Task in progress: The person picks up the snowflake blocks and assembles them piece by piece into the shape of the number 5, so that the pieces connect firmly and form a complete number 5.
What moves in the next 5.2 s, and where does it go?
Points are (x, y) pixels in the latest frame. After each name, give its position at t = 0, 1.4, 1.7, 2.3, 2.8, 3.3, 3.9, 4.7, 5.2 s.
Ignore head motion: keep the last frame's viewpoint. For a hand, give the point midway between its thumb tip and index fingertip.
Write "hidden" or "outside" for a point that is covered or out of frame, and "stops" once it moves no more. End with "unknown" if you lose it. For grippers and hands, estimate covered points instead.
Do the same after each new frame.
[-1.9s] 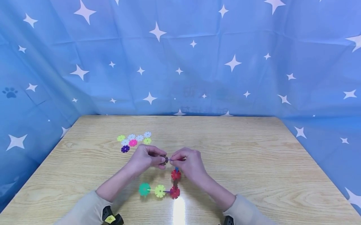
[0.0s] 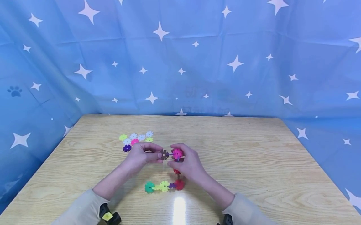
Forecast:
multicolored snowflake block assembly: (178, 171) (180, 178) (181, 178) (182, 177) (182, 177) (183, 177) (183, 178) stops
brown snowflake block: (165, 154) (165, 159) (166, 159) (167, 158) (168, 158) (169, 157) (168, 159) (168, 161) (167, 162)
dark purple snowflake block: (127, 148) (127, 148) (127, 148) (127, 147) (128, 147) (132, 152) (153, 156) (160, 157) (160, 159)
left hand: (166, 153) (160, 151) (143, 141) (131, 146) (134, 149) (139, 154) (157, 155) (163, 157) (164, 160)
right hand: (174, 156) (168, 161) (169, 161) (170, 160) (170, 160) (171, 159) (171, 161) (171, 162) (169, 164)

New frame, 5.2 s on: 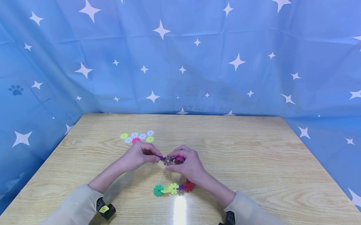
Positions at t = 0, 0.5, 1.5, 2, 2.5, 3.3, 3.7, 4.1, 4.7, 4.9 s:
multicolored snowflake block assembly: (184, 179) (186, 179) (188, 179) (192, 181) (193, 181) stops
brown snowflake block: (168, 161) (168, 162) (169, 163) (172, 164) (172, 164) (173, 164) (174, 164) stops
dark purple snowflake block: (161, 158) (163, 160) (162, 161) (165, 162) (166, 162) (166, 162) (167, 161) stops
yellow snowflake block: (124, 136) (124, 136) (124, 136) (124, 136) (125, 136) (125, 136) (122, 139) (128, 147) (153, 157) (158, 159)
left hand: (165, 159) (166, 160) (165, 162) (163, 161) (137, 141) (129, 135) (128, 139) (132, 145) (157, 155) (161, 157)

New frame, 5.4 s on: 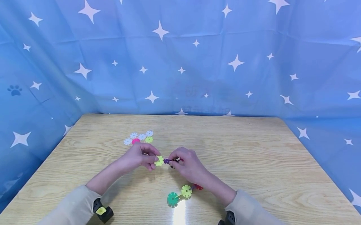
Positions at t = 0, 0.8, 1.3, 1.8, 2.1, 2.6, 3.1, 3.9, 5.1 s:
multicolored snowflake block assembly: (194, 181) (195, 183) (195, 178) (199, 166) (199, 164) (197, 158) (195, 155) stops
dark purple snowflake block: (167, 161) (168, 165) (171, 161) (172, 162) stops
yellow snowflake block: (159, 161) (162, 165) (165, 161) (166, 163) (167, 164) stops
white snowflake block: (127, 142) (127, 142) (127, 142) (127, 142) (127, 142) (128, 142) (128, 142) (128, 144) (154, 161)
left hand: (163, 159) (166, 162) (168, 160) (169, 162) (169, 163) (149, 149) (129, 140) (133, 145) (157, 161)

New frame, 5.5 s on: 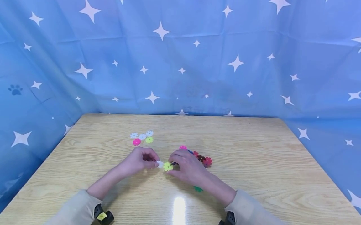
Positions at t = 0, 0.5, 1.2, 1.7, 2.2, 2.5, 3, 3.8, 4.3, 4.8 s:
multicolored snowflake block assembly: (195, 154) (195, 155) (195, 158) (194, 158) (192, 156) (192, 157) (192, 157) (185, 148) stops
left hand: (162, 165) (163, 166) (163, 170) (162, 170) (163, 172) (161, 171) (162, 172) (141, 142) (142, 144) (142, 148)

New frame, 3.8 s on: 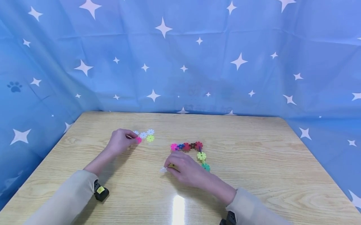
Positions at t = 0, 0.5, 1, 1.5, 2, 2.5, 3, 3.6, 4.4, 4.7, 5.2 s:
pink snowflake block: (138, 141) (138, 141) (137, 145) (137, 152) (144, 161) (155, 167) (158, 167) (159, 165) (157, 168) (158, 168) (161, 169)
left hand: (142, 140) (143, 143) (143, 147) (144, 153) (150, 161) (161, 166) (162, 166) stops

